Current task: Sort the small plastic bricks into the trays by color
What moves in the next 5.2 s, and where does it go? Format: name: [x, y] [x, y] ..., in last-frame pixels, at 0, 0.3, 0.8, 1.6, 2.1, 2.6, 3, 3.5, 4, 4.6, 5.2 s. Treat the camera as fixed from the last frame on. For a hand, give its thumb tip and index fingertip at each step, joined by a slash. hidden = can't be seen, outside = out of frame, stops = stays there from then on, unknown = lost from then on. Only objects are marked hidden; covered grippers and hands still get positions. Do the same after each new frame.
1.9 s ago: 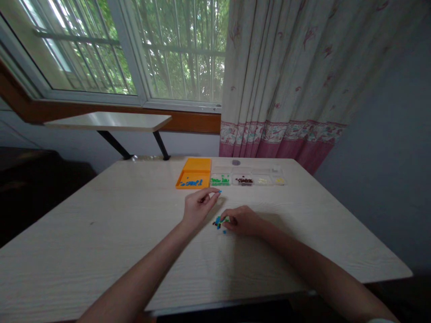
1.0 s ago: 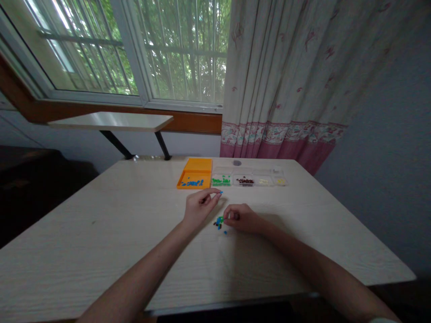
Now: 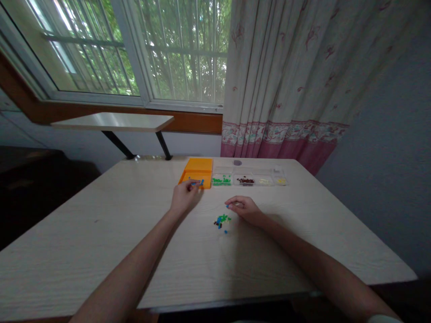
small blue brick: [228, 206] [229, 203] [229, 205] [219, 190] [219, 189] [187, 178] hidden hidden hidden hidden hidden
small green brick: hidden hidden hidden hidden hidden hidden hidden hidden [228, 207] [228, 205] [246, 188]
left hand: [199, 185]/[199, 184] [226, 205]/[227, 205] [228, 206]/[228, 207] [215, 194]/[215, 191] [215, 194]/[215, 191] [186, 178]/[185, 178] [188, 182]/[189, 179] [220, 204]/[224, 203] [226, 208]/[225, 206] [226, 207]/[226, 205] [217, 213]/[226, 214]
right hand: [229, 206]/[226, 205] [231, 202]/[232, 200] [231, 205]/[231, 204] [229, 218]/[228, 216] [229, 216]/[228, 216] [231, 218]/[227, 217] [231, 219]/[228, 218] [229, 211]/[228, 211] [230, 207]/[228, 207] [230, 208]/[229, 205] [247, 190]/[246, 188]

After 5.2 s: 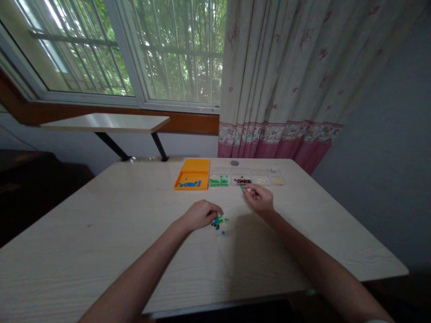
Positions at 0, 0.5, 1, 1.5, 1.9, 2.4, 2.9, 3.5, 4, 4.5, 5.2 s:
small green brick: [242, 188] [240, 190] [232, 186] hidden hidden hidden hidden hidden hidden hidden hidden
small green brick: hidden hidden hidden hidden [221, 203] [224, 205] [223, 206] [241, 188] [240, 189] [240, 189] [232, 181]
left hand: [214, 214]/[223, 215] [214, 209]/[218, 209] [214, 210]/[216, 210] [216, 205]/[217, 206] [219, 204]/[220, 208] [223, 207]/[222, 206] [222, 207]/[222, 206] [220, 218]/[220, 220] [217, 211]/[219, 213] [217, 211]/[216, 213] [213, 212]/[213, 213]
right hand: [244, 190]/[243, 189] [242, 193]/[240, 191] [234, 189]/[233, 188] [229, 184]/[226, 183] [226, 207]/[224, 203] [227, 207]/[225, 205] [227, 208]/[225, 206] [243, 191]/[242, 189] [242, 192]/[241, 190] [242, 192]/[240, 190] [235, 182]/[234, 182]

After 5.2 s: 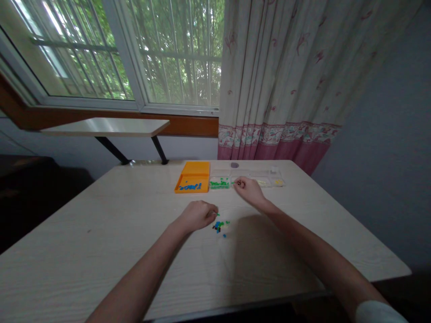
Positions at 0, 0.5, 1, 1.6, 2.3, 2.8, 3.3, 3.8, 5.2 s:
small pale yellow brick: hidden hidden hidden hidden hidden [226, 209] [226, 209] [233, 202] [256, 182]
left hand: [214, 215]/[214, 216] [215, 214]/[215, 216] [216, 215]/[217, 216] [213, 220]/[217, 219] [215, 221]/[220, 222] [224, 209]/[224, 212] [225, 210]/[225, 212] [222, 206]/[221, 209] [215, 212]/[214, 214]
right hand: [236, 184]/[235, 184] [233, 183]/[231, 183] [233, 222]/[229, 221] [232, 222]/[228, 222] [231, 222]/[227, 221] [230, 212]/[227, 210] [228, 211]/[227, 210] [235, 203]/[235, 201] [257, 183]/[256, 181]

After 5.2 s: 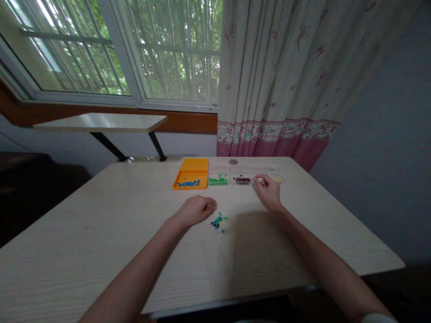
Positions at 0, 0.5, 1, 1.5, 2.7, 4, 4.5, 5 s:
small blue brick: [223, 231] [223, 231] [223, 231] [223, 230] [226, 211] [216, 191] [212, 190] [182, 180]
left hand: [214, 208]/[213, 210] [211, 210]/[214, 212] [213, 227]/[216, 220] [216, 230]/[213, 221] [226, 212]/[225, 212] [214, 194]/[213, 193] [211, 192]/[211, 191] [183, 180]/[182, 180]
right hand: [255, 179]/[255, 178] [269, 175]/[268, 176] [227, 226]/[224, 223] [227, 231]/[224, 232] [229, 212]/[228, 209] [227, 220]/[220, 217] [227, 218]/[221, 219] [231, 219]/[226, 218]

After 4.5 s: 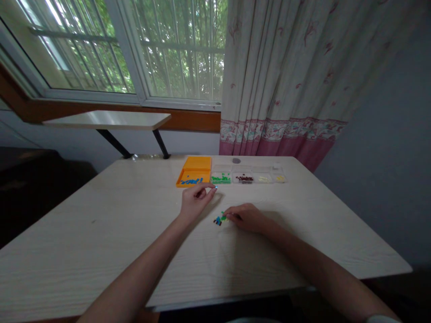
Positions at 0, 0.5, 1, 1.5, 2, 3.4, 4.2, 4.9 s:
small blue brick: [215, 188] [186, 177] hidden hidden hidden hidden hidden hidden
small blue brick: hidden hidden [228, 217] [228, 208] [227, 206] [217, 186] [218, 187] [186, 176]
left hand: [214, 190]/[214, 189] [186, 177]/[185, 178] [190, 180]/[190, 179] [224, 208]/[226, 208] [223, 208]/[226, 207] [213, 189]/[213, 188] [214, 190]/[213, 188] [186, 178]/[185, 178]
right hand: [230, 217]/[224, 217] [233, 218]/[228, 216] [232, 218]/[230, 216] [232, 210]/[230, 207] [231, 209]/[230, 205] [232, 216]/[230, 215] stops

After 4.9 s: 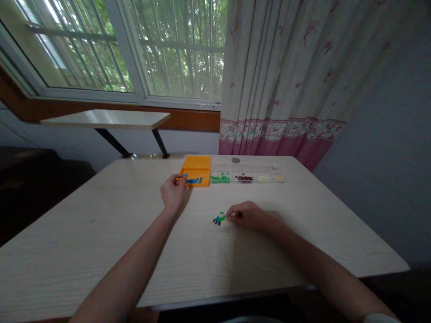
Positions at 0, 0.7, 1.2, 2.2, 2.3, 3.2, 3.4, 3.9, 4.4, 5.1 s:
small pale yellow brick: hidden [231, 198] [230, 200] [250, 183] [251, 182] hidden hidden hidden hidden hidden
tiny green brick: hidden [232, 210] [232, 210] [232, 210] [232, 210] [232, 210] [232, 210] [231, 210] [230, 200] [230, 202]
left hand: [185, 178]/[184, 177] [222, 195]/[222, 196] [232, 202]/[230, 204] [214, 196]/[215, 197] [212, 197]/[215, 198] [214, 199]/[217, 199] [214, 199]/[217, 200] [218, 201]/[219, 204] [226, 207]/[228, 208] [230, 203]/[230, 205]
right hand: [231, 218]/[227, 217] [235, 199]/[232, 198] [233, 202]/[230, 200] [253, 186]/[252, 185] [255, 184]/[254, 183] [272, 175]/[272, 174] [267, 177]/[265, 175] [233, 212]/[231, 211] [232, 204]/[230, 201] [233, 204]/[230, 201]

